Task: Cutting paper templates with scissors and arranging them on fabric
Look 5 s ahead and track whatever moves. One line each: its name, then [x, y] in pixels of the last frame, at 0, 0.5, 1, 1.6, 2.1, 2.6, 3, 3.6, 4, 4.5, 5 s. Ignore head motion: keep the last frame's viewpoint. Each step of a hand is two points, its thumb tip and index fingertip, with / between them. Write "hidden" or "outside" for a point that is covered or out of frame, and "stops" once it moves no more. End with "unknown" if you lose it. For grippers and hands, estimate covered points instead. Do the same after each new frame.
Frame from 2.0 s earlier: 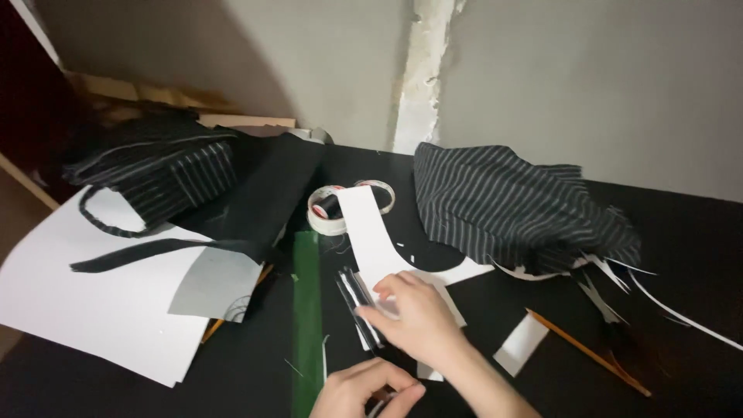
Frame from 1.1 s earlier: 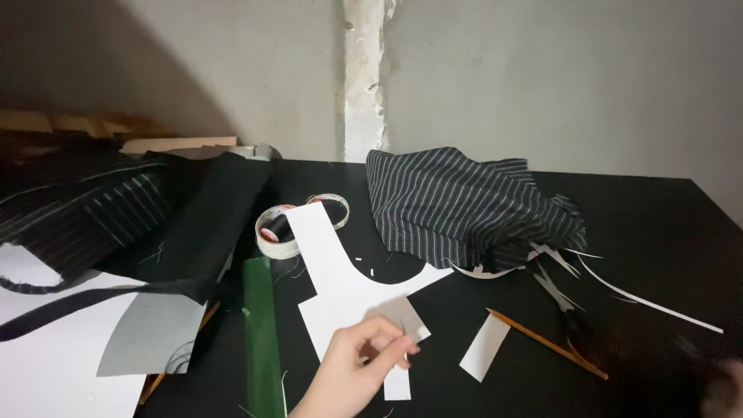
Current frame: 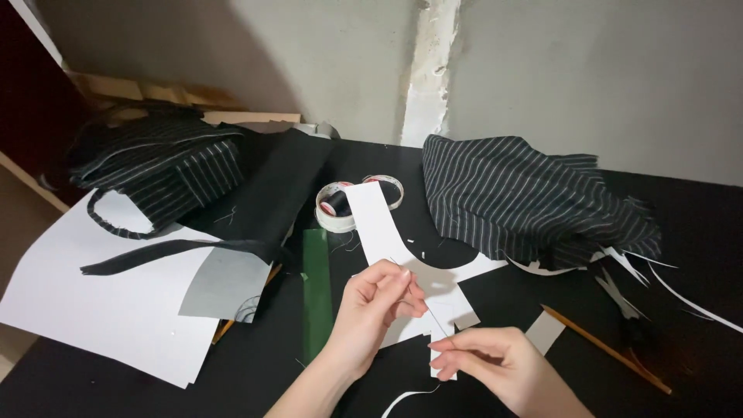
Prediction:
white curved paper template: [409, 269] [409, 269] [409, 269] [409, 269] [409, 269] [409, 269] [409, 269] [416, 278] [425, 273] stops
sewing needle: [402, 268] [437, 297] [474, 327] [476, 333] [485, 322] [488, 323] hidden hidden hidden hidden hidden
short black thread scrap: [435, 319] [454, 308] [467, 332] [468, 333] [440, 301] hidden hidden hidden hidden hidden hidden
left hand: [408, 274]/[413, 289] [417, 275]/[419, 262] [472, 334]/[480, 334] [469, 332]/[472, 337] [404, 274]/[412, 286] [294, 262]/[290, 272] [276, 250]/[285, 236] [355, 220]/[355, 214] [354, 219]/[353, 219] [333, 142]/[333, 150] [434, 227]/[431, 247]
right hand: [446, 355]/[432, 352] [497, 311]/[479, 311] [487, 326]/[485, 328] [484, 322]/[484, 332] [500, 314]/[498, 326] [500, 309]/[499, 318] [485, 305]/[490, 317] [449, 328]/[456, 333] [466, 315]/[471, 321] [465, 314]/[473, 323] [495, 298]/[494, 305]

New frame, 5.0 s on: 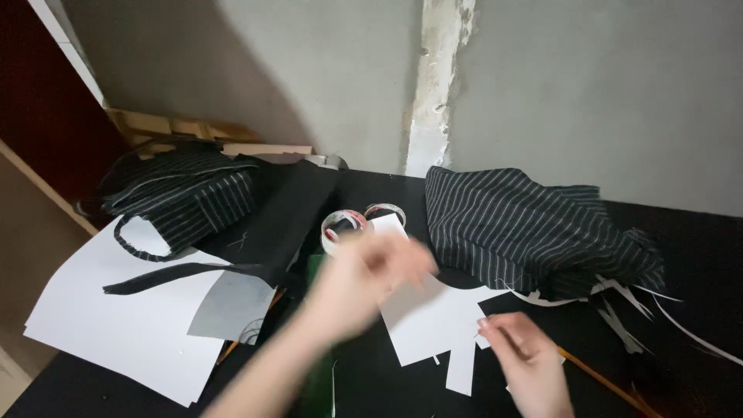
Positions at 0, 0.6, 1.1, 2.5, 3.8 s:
left hand: [413, 258]/[409, 277] [449, 349]/[453, 340] [451, 347]/[453, 349] stops
right hand: [484, 327]/[484, 334] [481, 349]/[489, 351] [482, 349]/[482, 354] [482, 349]/[480, 360] [478, 355]/[474, 359]

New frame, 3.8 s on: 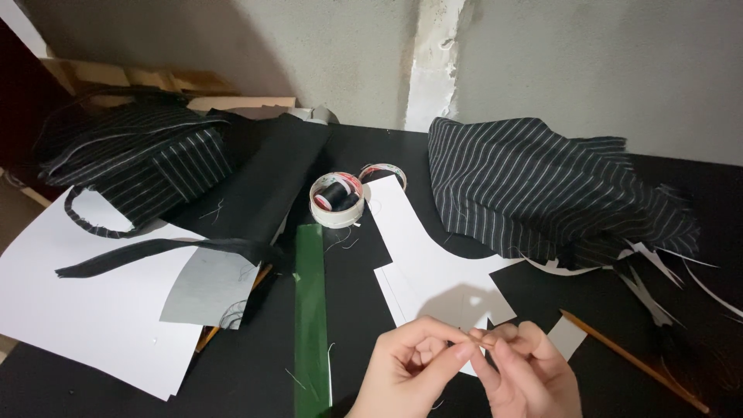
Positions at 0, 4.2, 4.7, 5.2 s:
orange-handled scissors: [663, 320] [663, 320] [663, 320] [517, 302]
long black thread: [471, 341] [411, 331] [407, 331] [398, 321]
left hand: [468, 346]/[474, 348] [333, 239]/[337, 240] [332, 245]/[339, 241] [331, 247]/[337, 242]
right hand: [496, 345]/[491, 349] [722, 407]/[710, 404] unknown

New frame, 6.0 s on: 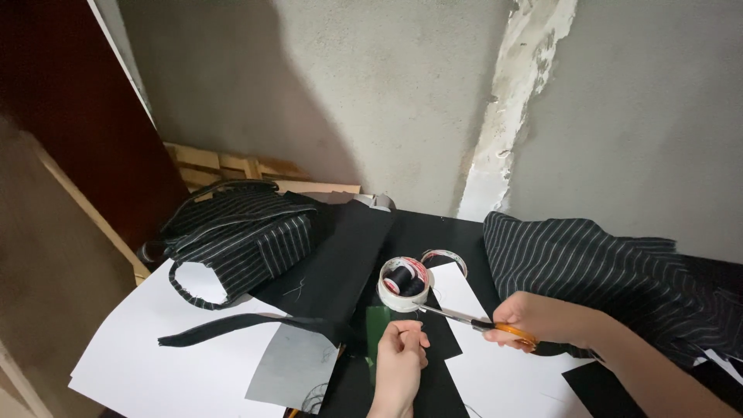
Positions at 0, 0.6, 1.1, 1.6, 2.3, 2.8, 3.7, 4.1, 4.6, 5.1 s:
orange-handled scissors: [479, 324] [521, 340] [541, 349] stops
long black thread: [472, 410] [481, 416] outside [537, 402] outside outside outside outside outside [550, 416]
left hand: [414, 330]/[419, 329] [448, 328]/[449, 335] [506, 372]/[509, 380] [536, 389]/[535, 393] [543, 408]/[548, 405] [543, 412]/[550, 411] [542, 413]/[550, 417] outside outside outside/[556, 415]
right hand: [491, 336]/[507, 341] [516, 368]/[511, 368] [515, 357]/[504, 352] [551, 393]/[542, 389] outside/[552, 405] outside/[548, 408] outside outside [566, 405]/outside [557, 408]/outside

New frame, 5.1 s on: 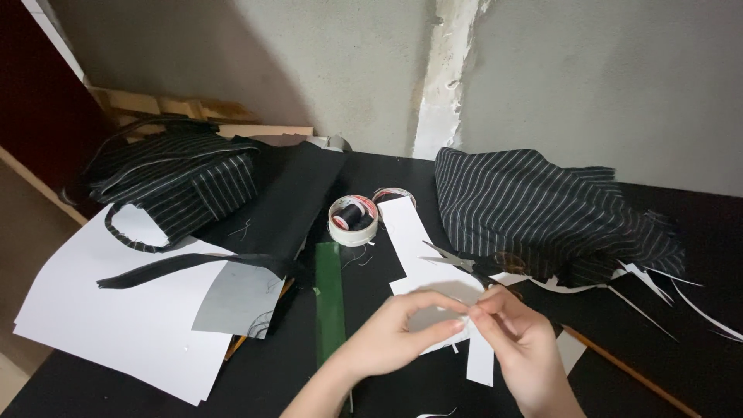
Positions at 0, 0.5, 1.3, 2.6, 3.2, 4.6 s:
long black thread: [467, 317] [467, 322] [453, 335] [460, 325] [457, 328] [455, 312]
left hand: [461, 324]/[469, 314] [468, 328]/[470, 334] [450, 330]/[454, 338] [457, 334]/[459, 346] [448, 322]/[453, 337] [430, 310]/[432, 325]
right hand: [476, 312]/[477, 326] [475, 310]/[472, 329] [460, 335]/[461, 337] [466, 312]/[461, 326] [453, 324]/[470, 337] [480, 321]/[488, 317]

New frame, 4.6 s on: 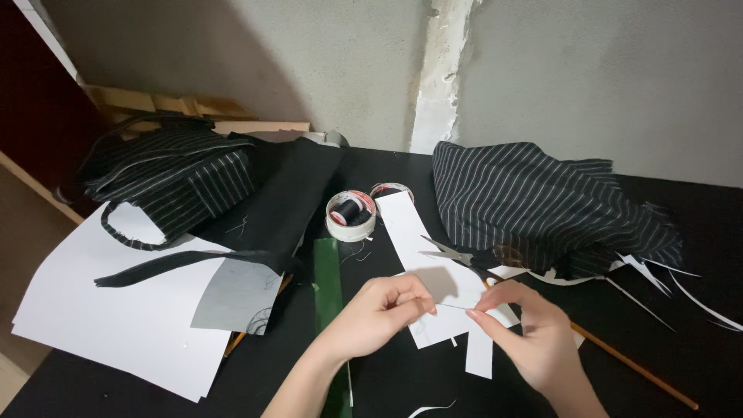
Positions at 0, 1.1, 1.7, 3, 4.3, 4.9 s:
long black thread: [452, 307] [448, 305] [452, 297] [438, 312] [452, 319] [448, 328]
left hand: [426, 305]/[428, 320] [419, 300]/[424, 310] [421, 296]/[427, 309] [422, 301]/[424, 315] [445, 328]/[444, 340] [436, 323]/[440, 335]
right hand: [476, 315]/[484, 311] [468, 321]/[462, 331] [472, 313]/[471, 323] [438, 327]/[439, 323] [461, 309]/[457, 321] [445, 329]/[462, 336]

